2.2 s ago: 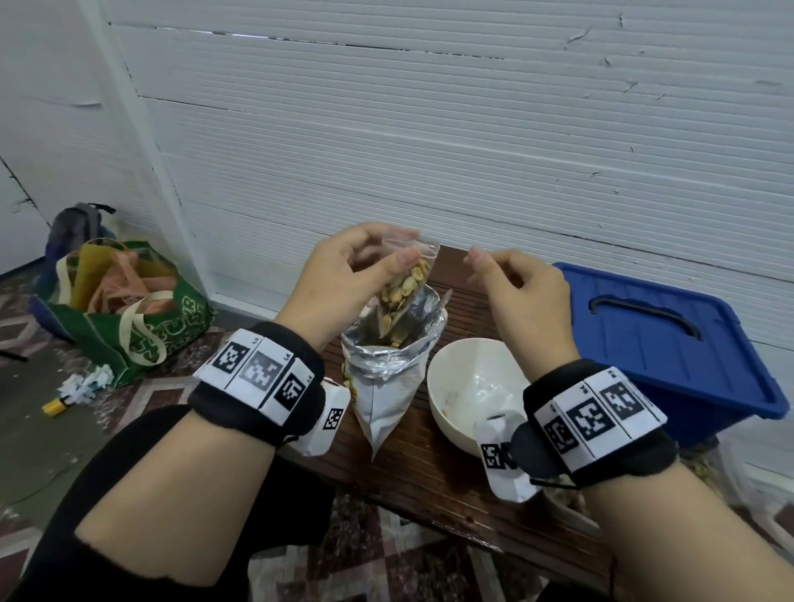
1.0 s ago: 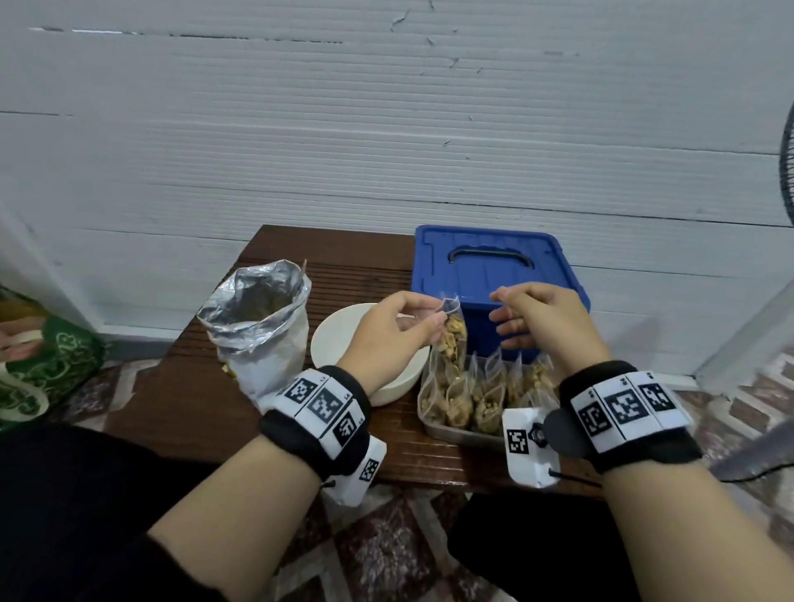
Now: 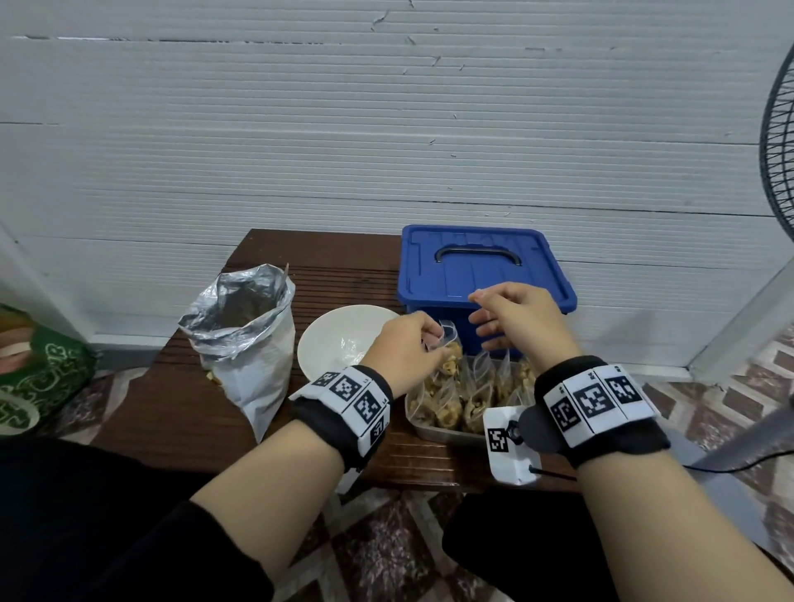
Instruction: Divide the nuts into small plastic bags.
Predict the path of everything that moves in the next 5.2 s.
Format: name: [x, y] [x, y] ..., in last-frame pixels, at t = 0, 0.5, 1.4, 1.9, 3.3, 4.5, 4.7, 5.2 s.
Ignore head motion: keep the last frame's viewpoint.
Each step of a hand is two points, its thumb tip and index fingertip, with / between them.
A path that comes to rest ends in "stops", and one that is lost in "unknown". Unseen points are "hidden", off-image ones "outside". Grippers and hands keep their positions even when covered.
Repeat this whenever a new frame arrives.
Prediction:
small clear zip bag: hidden hidden hidden hidden [391, 305] [347, 285] [288, 252] [184, 256]
left hand: [450, 348]/[442, 333] [463, 363]/[443, 336] [380, 384]/[369, 350] [370, 341]/[373, 339] [401, 285]/[365, 252] [382, 308]/[367, 265] [323, 274]/[306, 240] [222, 263]/[207, 258]
right hand: [475, 291]/[470, 304] [467, 290]/[462, 304] [420, 281]/[413, 290] [420, 282]/[411, 290] [419, 290]/[422, 295] [393, 260]/[388, 277] [365, 266]/[359, 280] [293, 283]/[295, 269]

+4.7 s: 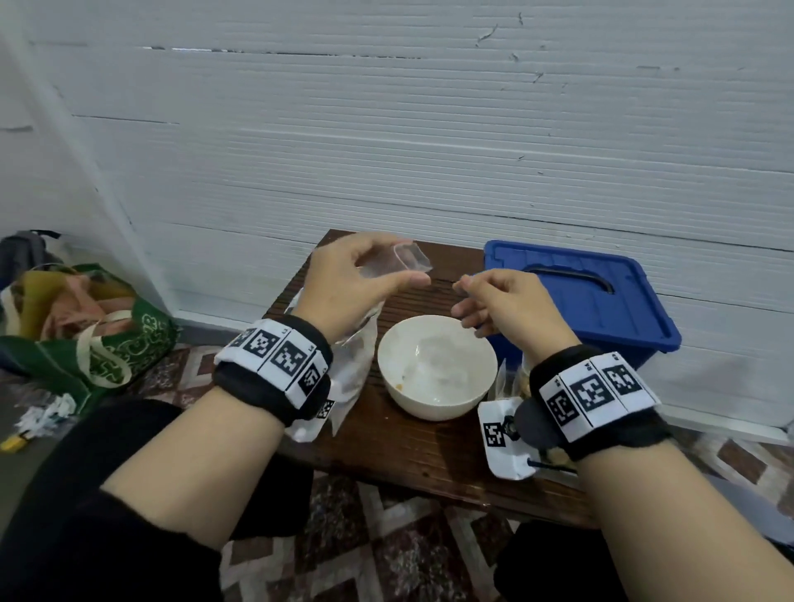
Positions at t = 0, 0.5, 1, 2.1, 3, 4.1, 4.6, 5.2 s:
small clear zip bag: [397, 259] [296, 253] [313, 270] [314, 271] [323, 289] [303, 272] [307, 277] [298, 272]
metal spoon: [379, 279] [379, 279] [378, 303] [401, 301] [386, 263] [366, 286] [360, 307] [391, 288]
left hand: [428, 284]/[414, 250] [331, 263]/[312, 256] [346, 279]/[338, 276] [342, 277]/[336, 268] [364, 309]/[349, 283] [330, 293]/[322, 269] [337, 297]/[330, 271] [325, 290]/[317, 266]
right hand: [463, 280]/[453, 293] [390, 289]/[391, 276] [387, 284]/[384, 288] [451, 262]/[431, 275] [432, 217]/[413, 228] [377, 258]/[364, 257] [358, 291]/[354, 299] [444, 249]/[419, 268]

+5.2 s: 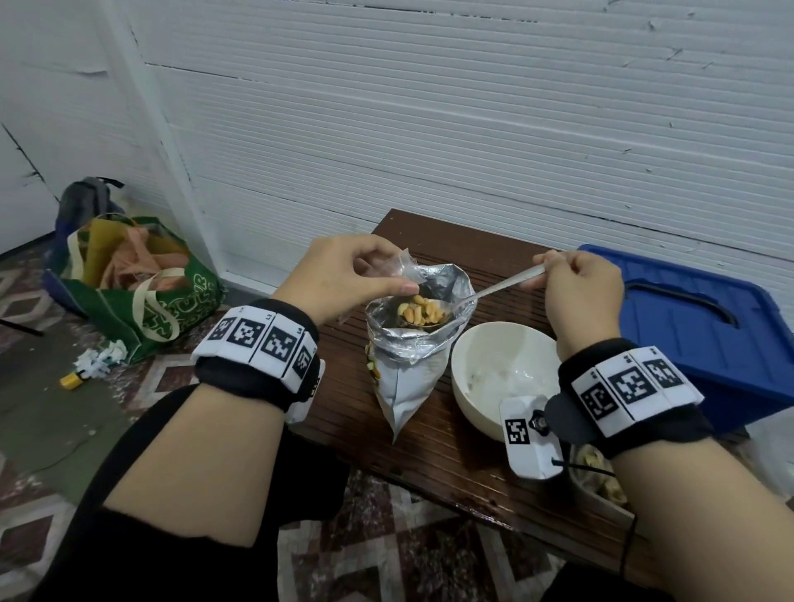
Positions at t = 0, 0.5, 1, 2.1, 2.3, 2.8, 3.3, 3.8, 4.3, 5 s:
small clear zip bag: [388, 267] [399, 276] [403, 252] [392, 263] [392, 260] [386, 265] [406, 276] [399, 251] [385, 256] [422, 270]
metal spoon: [481, 294] [497, 251] [489, 206] [459, 301] [462, 305] [500, 259] [485, 245] [491, 205] [477, 272] [463, 294]
left hand: [420, 293]/[408, 262] [431, 308]/[422, 270] [433, 277]/[416, 257] [423, 285]/[411, 263] [421, 276]/[408, 261] [412, 286]/[400, 265] [437, 302]/[424, 268] [431, 264]/[418, 256] [412, 230]/[403, 223] [415, 237]/[421, 228]
right hand: [554, 259]/[524, 277] [581, 208]/[550, 212] [558, 159]/[537, 159] [482, 269]/[466, 281] [522, 260]/[500, 267] [589, 224]/[552, 236] [560, 191]/[531, 201] [563, 153]/[544, 154] [532, 214]/[522, 227] [483, 258]/[480, 260]

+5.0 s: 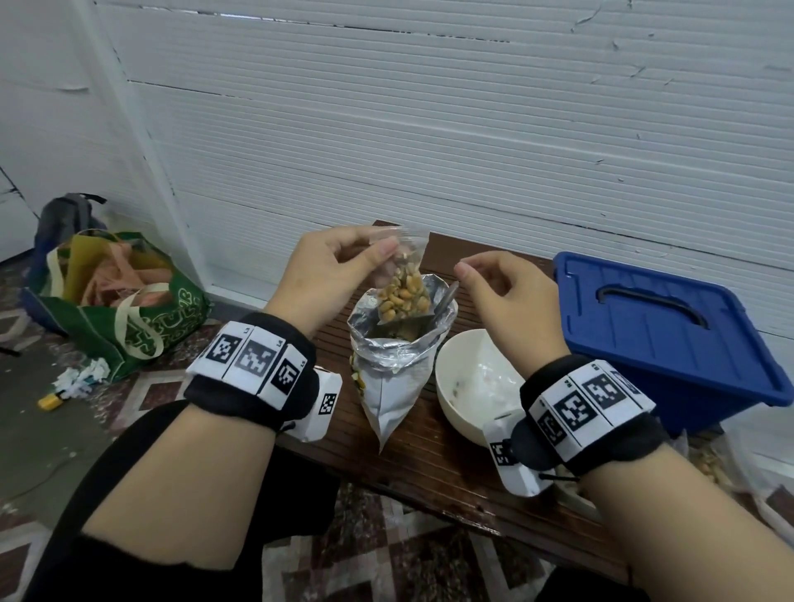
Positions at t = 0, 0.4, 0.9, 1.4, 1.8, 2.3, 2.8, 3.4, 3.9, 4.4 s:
small clear zip bag: [402, 281] [482, 311] [602, 380] [705, 423] [708, 448] [704, 462] [680, 453] stops
small clear zip bag: hidden hidden hidden hidden hidden hidden hidden hidden [513, 401] [560, 325]
left hand: [394, 249]/[400, 240] [485, 277]/[491, 271] [593, 357]/[589, 358] [688, 398]/[683, 403] [702, 428]/[697, 427] [700, 438]/[705, 445] [658, 374]/[646, 388] [521, 427]/[511, 388] [528, 390]/[514, 385] [571, 303]/[535, 315]
right hand: [461, 267]/[458, 270] [521, 268]/[516, 271] [654, 331]/[642, 343] outside/[791, 370] outside outside [775, 365]/[754, 362] [676, 344]/[660, 346] [656, 342]/[646, 345] [570, 368]/[571, 371]

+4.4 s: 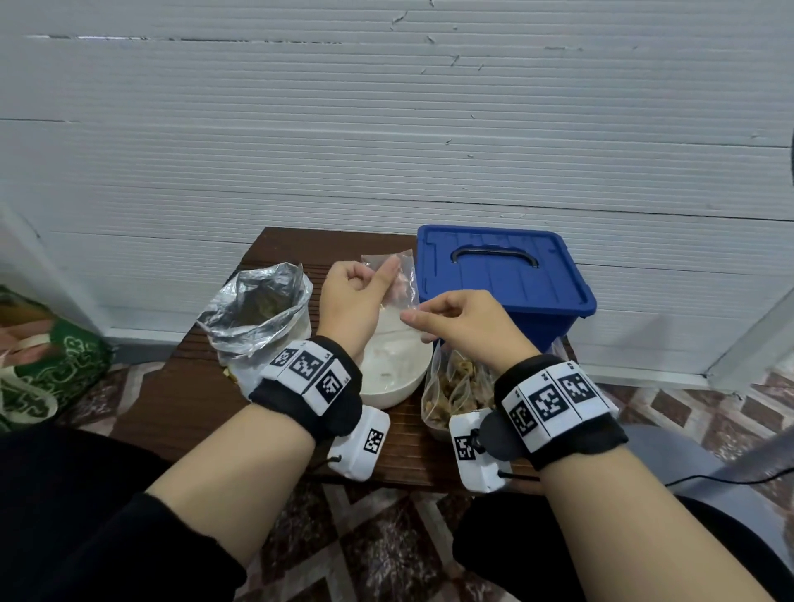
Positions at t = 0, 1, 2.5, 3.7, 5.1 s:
small clear zip bag: [392, 282] [399, 306] [228, 270] [226, 282] [208, 270]
metal spoon: hidden hidden [298, 293] [319, 295] [316, 219]
left hand: [397, 261]/[374, 278] [437, 339]/[422, 280] [260, 280]/[245, 267] [259, 296]/[251, 273] [226, 260]/[225, 264]
right hand: [401, 316]/[411, 319] [425, 277]/[422, 300] [298, 283]/[299, 281] [366, 252]/[348, 270] [368, 168]/[346, 176]

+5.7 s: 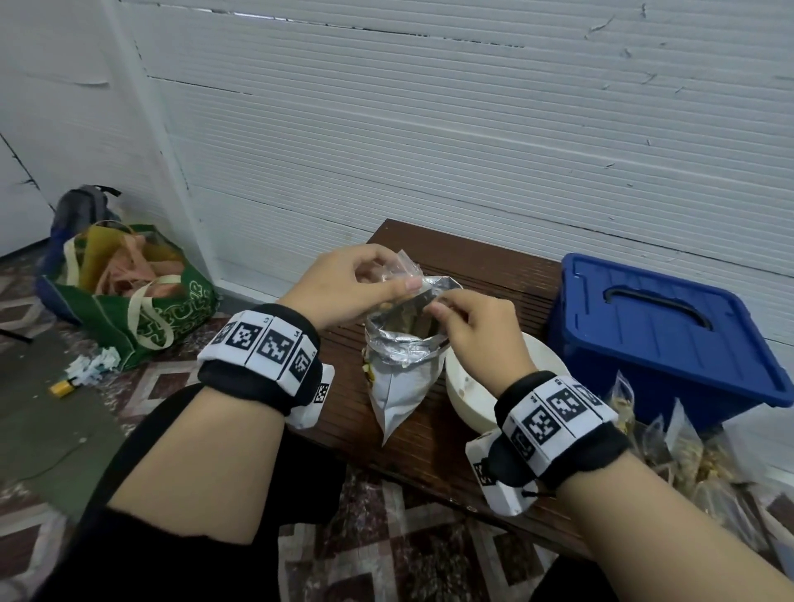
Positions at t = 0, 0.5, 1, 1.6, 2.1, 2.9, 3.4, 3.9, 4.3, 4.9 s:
small clear zip bag: [392, 272] [384, 270] [389, 290] [397, 271] [381, 281] [381, 285] [381, 286] [368, 284] [384, 288] [401, 279]
metal spoon: [433, 318] [462, 306] [498, 268] [467, 235] [462, 277] [437, 307] [437, 319] [469, 300] [503, 263] [463, 241]
left hand: [421, 283]/[408, 275] [410, 288]/[399, 269] [417, 308]/[404, 285] [426, 288]/[412, 273] [407, 274]/[398, 275] [409, 280]/[400, 280] [411, 282]/[401, 283] [403, 279]/[393, 275] [410, 299]/[399, 277] [437, 304]/[426, 275]
right hand: [432, 306]/[427, 316] [519, 270]/[494, 287] [570, 231]/[542, 244] [518, 195]/[499, 199] [506, 228]/[490, 235] [439, 286]/[432, 295] [438, 303]/[431, 314] [526, 259]/[503, 276] [572, 224]/[548, 239] [510, 193]/[488, 205]

